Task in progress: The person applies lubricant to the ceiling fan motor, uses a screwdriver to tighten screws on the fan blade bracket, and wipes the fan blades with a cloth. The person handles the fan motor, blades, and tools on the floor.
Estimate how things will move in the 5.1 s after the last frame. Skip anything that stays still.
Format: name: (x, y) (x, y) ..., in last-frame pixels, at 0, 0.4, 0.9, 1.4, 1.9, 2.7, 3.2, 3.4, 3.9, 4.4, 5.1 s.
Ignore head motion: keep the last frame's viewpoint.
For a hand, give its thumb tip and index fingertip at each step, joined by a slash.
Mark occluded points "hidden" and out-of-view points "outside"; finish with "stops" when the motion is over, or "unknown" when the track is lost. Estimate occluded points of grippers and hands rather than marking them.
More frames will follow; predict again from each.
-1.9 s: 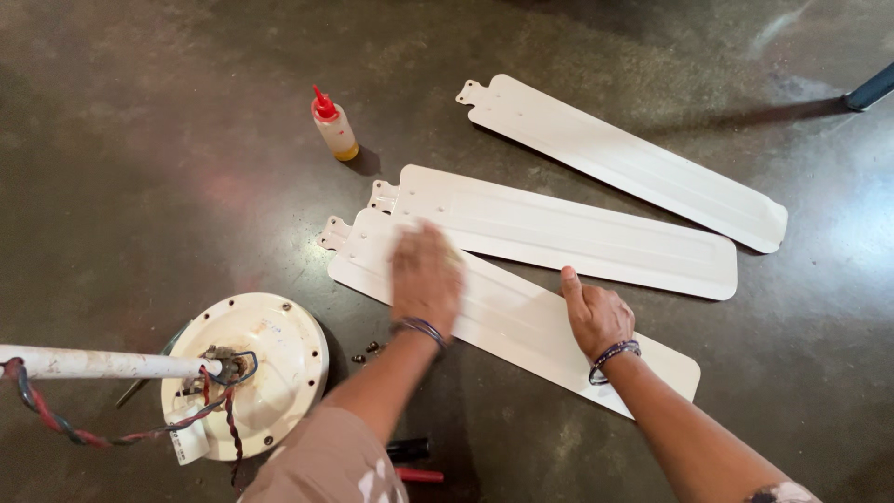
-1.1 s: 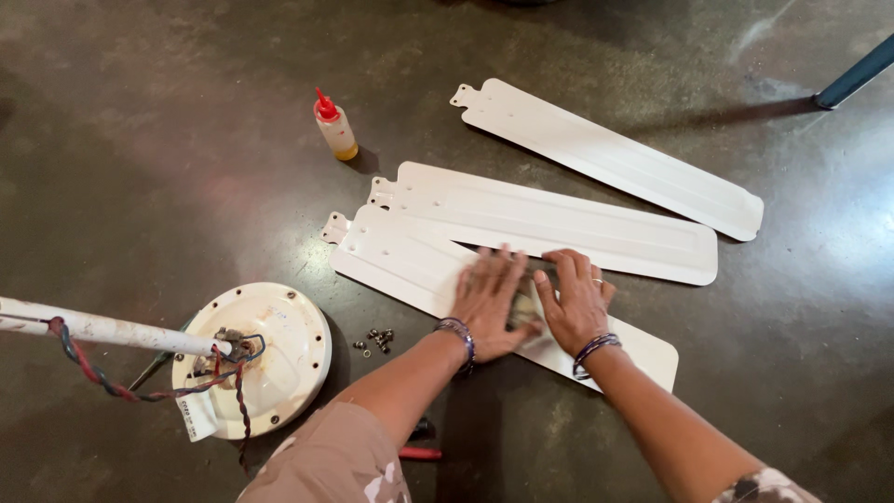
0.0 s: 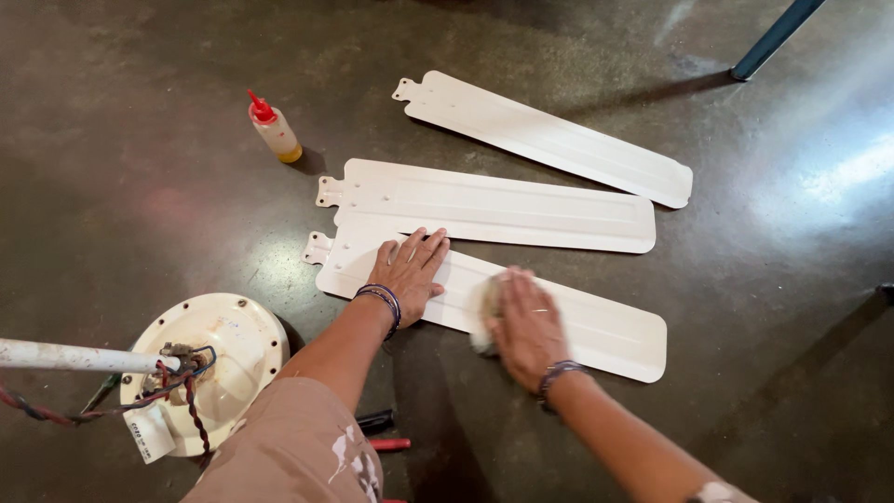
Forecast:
white fan blade: (489, 299) (487, 297) (481, 289) (442, 261) (448, 228) (492, 187) (494, 199) (494, 198) (510, 197) stops
crumpled dirty cloth: (490, 313) (566, 294) (466, 272) (617, 283) (518, 250) (501, 230) (508, 243) (516, 250) (530, 186) (451, 190) (473, 190)
left hand: (437, 288)/(443, 241) (434, 285)/(449, 244) (431, 253)/(439, 246) (401, 215)/(407, 220) (396, 197)/(407, 196) (444, 163)/(473, 161) (458, 237)/(461, 167) (457, 233)/(465, 167) (519, 173)/(515, 112) (435, 171)/(436, 129) (489, 204)/(471, 171)
right hand: (492, 318)/(508, 273) (569, 298)/(586, 261) (481, 266)/(482, 262) (632, 275)/(634, 280) (537, 232)/(532, 214) (499, 221)/(509, 200) (496, 239)/(516, 208) (507, 243)/(522, 222) (515, 128)/(518, 147) (561, 155)/(574, 126) (552, 122)/(562, 99)

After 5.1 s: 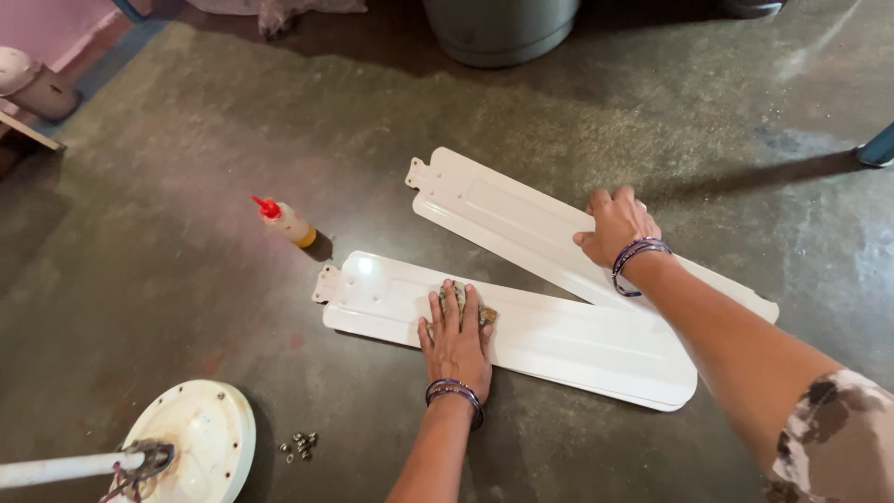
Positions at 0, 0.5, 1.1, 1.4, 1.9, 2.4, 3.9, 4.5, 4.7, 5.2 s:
white fan blade: (580, 251) (562, 291) (544, 348) (518, 348) (450, 359) (493, 306) (506, 329) (452, 315) (465, 332) (482, 348)
crumpled dirty cloth: (468, 309) (439, 318) (289, 356) (407, 347) (308, 286) (442, 337) (270, 375) (405, 388) (397, 388) (377, 389)
left hand: (484, 326)/(469, 286) (449, 331)/(421, 292) (352, 335)/(314, 309) (475, 361)/(444, 320) (327, 271)/(323, 265) (471, 337)/(467, 347) (292, 361)/(287, 356) (432, 348)/(377, 327) (449, 338)/(409, 304) (452, 352)/(411, 312)
right hand: (576, 234)/(592, 207) (545, 242)/(545, 243) (508, 284)/(534, 301) (493, 283)/(520, 299) (436, 290)/(462, 313) (521, 184)/(529, 214) (519, 299)/(536, 263) (465, 286)/(494, 284) (481, 292)/(503, 299) (485, 294)/(512, 310)

